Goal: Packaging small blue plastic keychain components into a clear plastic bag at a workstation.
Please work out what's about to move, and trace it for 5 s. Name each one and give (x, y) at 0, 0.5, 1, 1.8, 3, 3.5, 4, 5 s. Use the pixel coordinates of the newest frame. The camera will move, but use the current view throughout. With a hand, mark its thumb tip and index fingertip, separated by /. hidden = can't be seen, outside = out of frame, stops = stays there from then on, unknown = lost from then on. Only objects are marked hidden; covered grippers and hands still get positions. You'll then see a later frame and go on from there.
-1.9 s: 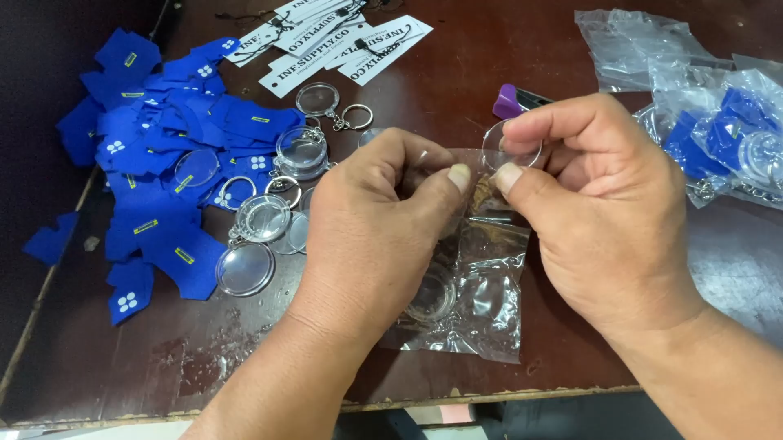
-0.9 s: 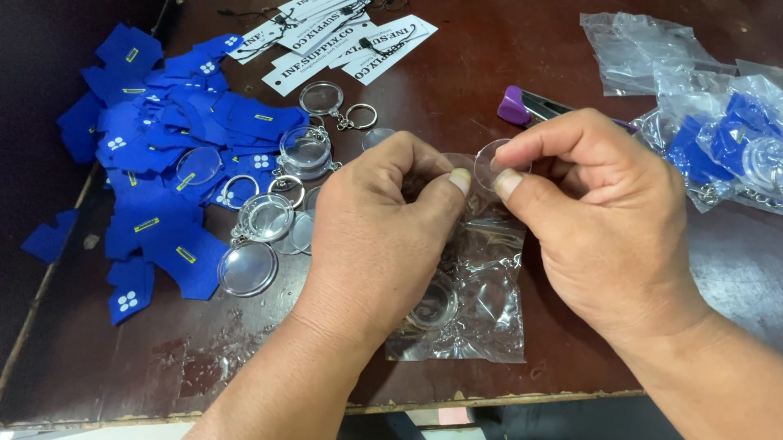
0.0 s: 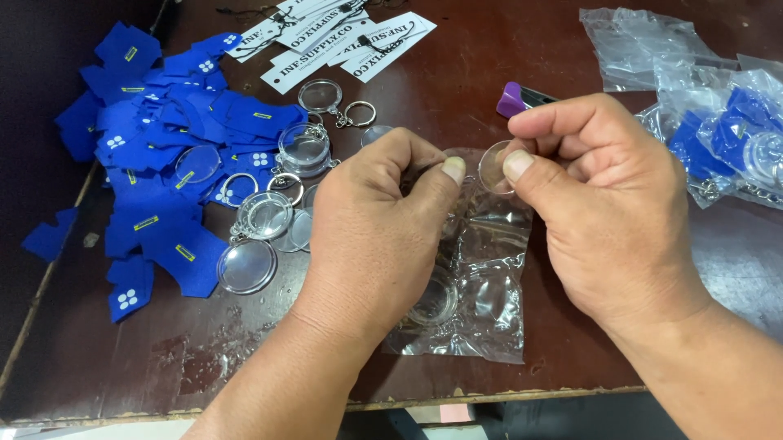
clear plastic bag: (467, 257) (474, 252) (461, 245) (463, 236) (481, 192) (478, 212) (466, 202) (463, 136)
clear round plastic disc: (505, 167) (514, 159) (483, 188) (489, 172) (497, 224) (501, 255) (496, 242) (487, 183)
left hand: (452, 168)/(447, 193) (452, 159)/(449, 193) (431, 142)/(450, 170) (447, 174)/(451, 170) (459, 156)/(454, 200) (442, 145)/(432, 199) (416, 129)/(421, 180) (442, 115)/(441, 121)
right hand: (506, 159)/(512, 130) (512, 145)/(528, 127) (483, 181)/(479, 154) (499, 146)/(494, 141) (536, 91)/(530, 41) (519, 181)/(512, 197) (522, 180)/(501, 165) (567, 148)/(539, 129)

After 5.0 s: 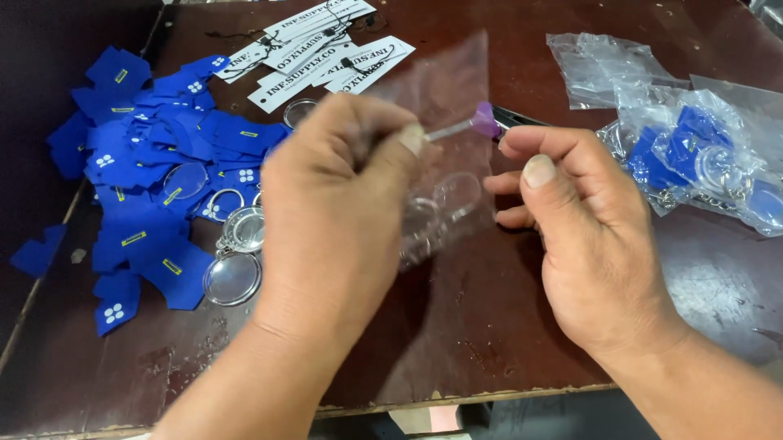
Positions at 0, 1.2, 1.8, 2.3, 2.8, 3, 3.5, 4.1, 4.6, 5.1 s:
clear plastic bag: (434, 153) (441, 228) (447, 226) (450, 237) (449, 246) (448, 246) (452, 252) (444, 248) (447, 248) (451, 252)
clear round plastic disc: (458, 196) (450, 269) (445, 271) (452, 271) (449, 262) (448, 262) (453, 272) (444, 267) (450, 262) (451, 265)
blue fabric piece with yellow label: (242, 133) (242, 133) (242, 133) (242, 133) (242, 133) (239, 133) (223, 114) (228, 121) (223, 108) (219, 119)
left hand: (415, 134)/(414, 140) (415, 174)/(423, 196) (414, 181)/(417, 199) (409, 194)/(417, 194) (400, 191)/(409, 219) (399, 191)/(403, 219) (408, 196)/(408, 228) (395, 186)/(402, 219) (401, 187)/(407, 219) (402, 192)/(404, 228)
right hand: (529, 163)/(506, 146) (481, 190)/(481, 149) (494, 38)/(471, 70) (302, 122)/(296, 105) (261, 142)/(268, 131) (266, 140)/(272, 119) (245, 118)/(258, 114) (249, 126)/(258, 127) (240, 115)/(262, 107) (248, 132)/(236, 109)

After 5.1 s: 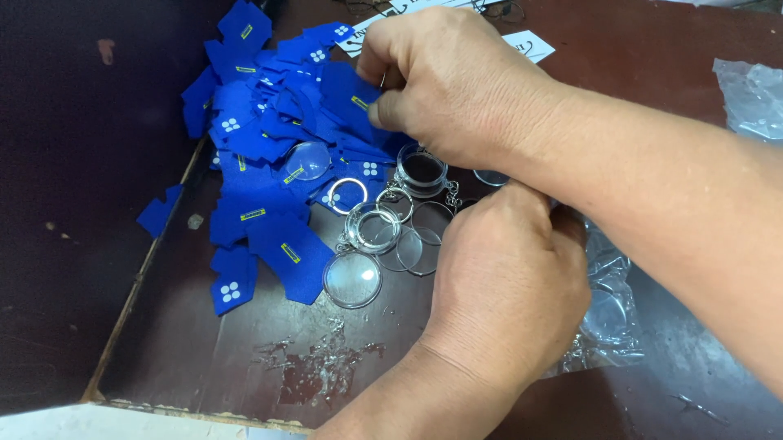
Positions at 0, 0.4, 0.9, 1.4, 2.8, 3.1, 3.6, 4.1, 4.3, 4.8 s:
clear plastic bag: (606, 299) (606, 298) (604, 295) (605, 277) (604, 299) (608, 305) (611, 311) (612, 307) (611, 306) (607, 311)
clear round plastic disc: (604, 314) (604, 319) (604, 318) (603, 322) (617, 346) (616, 356) (618, 366) (612, 359) stops
blue fabric piece with yellow label: (350, 97) (349, 94) (352, 71) (402, 57) (705, 171) (705, 175) (648, 165) (673, 158) (670, 161) (640, 181)
left hand: (554, 219)/(543, 257) (553, 226)/(543, 261) (555, 226)/(541, 259) (568, 211)/(564, 219) (587, 221)/(596, 255) (599, 224)/(602, 250) (608, 223)/(600, 260) (598, 219)/(581, 263) (599, 216)/(589, 262) (593, 215)/(586, 257)
right hand: (378, 116)/(371, 89) (362, 89)/(380, 98) (382, 94)/(383, 78) (428, 56)/(422, 47) (728, 188)/(737, 181) (723, 185)/(726, 176) (681, 159)/(680, 158) (703, 163)/(713, 163) (700, 166)/(709, 166) (668, 182)/(679, 171)

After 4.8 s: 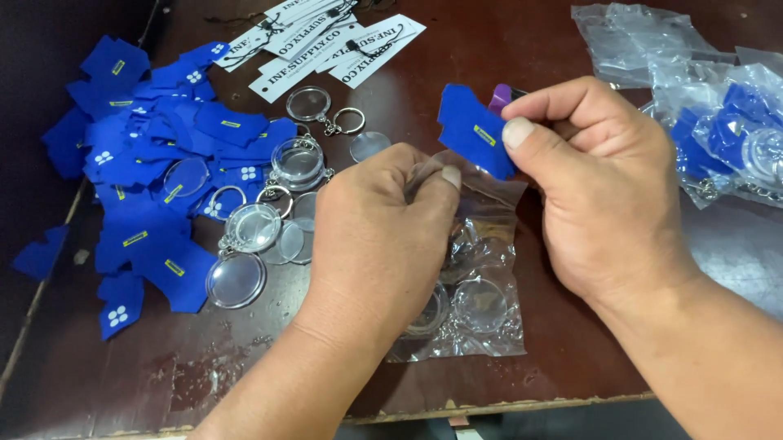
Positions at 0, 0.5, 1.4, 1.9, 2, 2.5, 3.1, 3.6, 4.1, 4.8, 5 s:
clear plastic bag: (472, 259) (470, 259) (472, 264) (473, 262) (473, 262) (468, 263) (468, 239) (468, 238) (475, 251) stops
blue fabric piece with yellow label: (476, 131) (490, 109) (475, 128) (489, 117) (473, 132) (474, 178) (472, 158) (493, 102) (515, 94) (473, 137) (506, 92)
left hand: (442, 171)/(444, 212) (453, 177)/(460, 203) (454, 185)/(454, 214) (451, 181)/(451, 210) (451, 181)/(448, 211) (452, 185)/(448, 166) (440, 175)/(438, 188) (436, 176)/(432, 200) (446, 183)/(438, 213) stops
right hand: (507, 127)/(511, 114) (508, 133)/(513, 97) (505, 139)/(508, 131) (514, 126)/(519, 124) (504, 141)/(502, 141) (502, 173)/(495, 183) (492, 144)/(503, 144) (523, 117)/(527, 108) (539, 113)/(538, 115) (502, 148)/(505, 163) (525, 112)/(533, 120)

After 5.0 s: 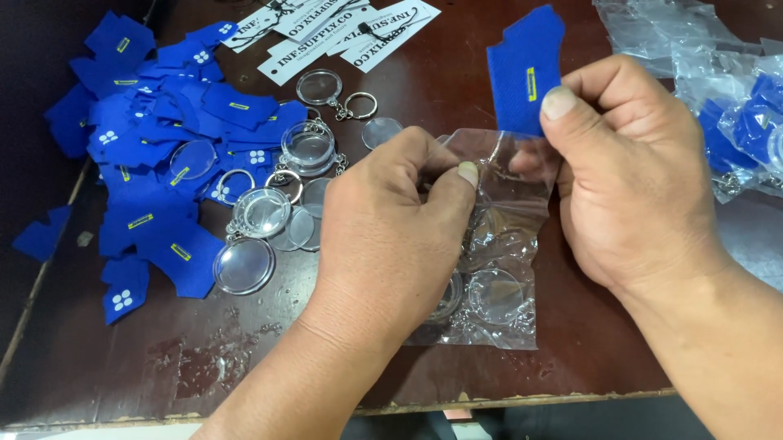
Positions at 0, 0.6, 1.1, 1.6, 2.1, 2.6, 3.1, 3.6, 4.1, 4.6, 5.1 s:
blue fabric piece with yellow label: (526, 76) (523, 71) (535, 67) (509, 92) (546, 71) (516, 99) (547, 62) (541, 64) (535, 72) (534, 75) (543, 70)
left hand: (461, 168)/(459, 200) (461, 171)/(456, 201) (462, 173)/(454, 200) (463, 174)/(455, 204) (462, 172)/(453, 203) (464, 172)/(452, 204) (464, 173)/(452, 205) (463, 176)/(448, 206) (461, 176)/(450, 204) (461, 177)/(445, 211) (459, 177)/(447, 210)
right hand: (545, 97)/(553, 105) (541, 100)/(549, 94) (563, 90)/(557, 95) (544, 110)/(542, 124) (581, 90)/(569, 101) (558, 107)/(548, 123) (578, 86)/(571, 95) (572, 85)/(567, 100) (569, 90)/(566, 104) (567, 93)/(564, 105) (577, 86)/(565, 99)

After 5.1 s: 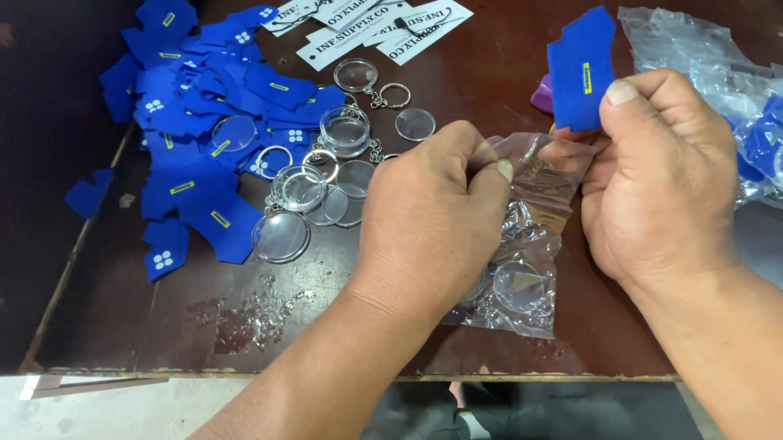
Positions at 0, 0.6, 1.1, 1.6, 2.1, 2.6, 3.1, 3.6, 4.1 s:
blue fabric piece with yellow label: (581, 72) (560, 82) (533, 109) (528, 117) (558, 99) (561, 95) (555, 101) (548, 119) (561, 94)
left hand: (494, 166)/(481, 196) (499, 165)/(485, 193) (498, 167)/(484, 195) (503, 161)/(493, 188) stops
right hand: (612, 89)/(598, 101) (593, 92)/(592, 117) (572, 117)/(573, 142) (567, 121)/(571, 153) (596, 107)/(586, 121) (598, 104)/(591, 121) (585, 112)/(575, 126) (582, 122)/(577, 139) (595, 107)/(587, 119)

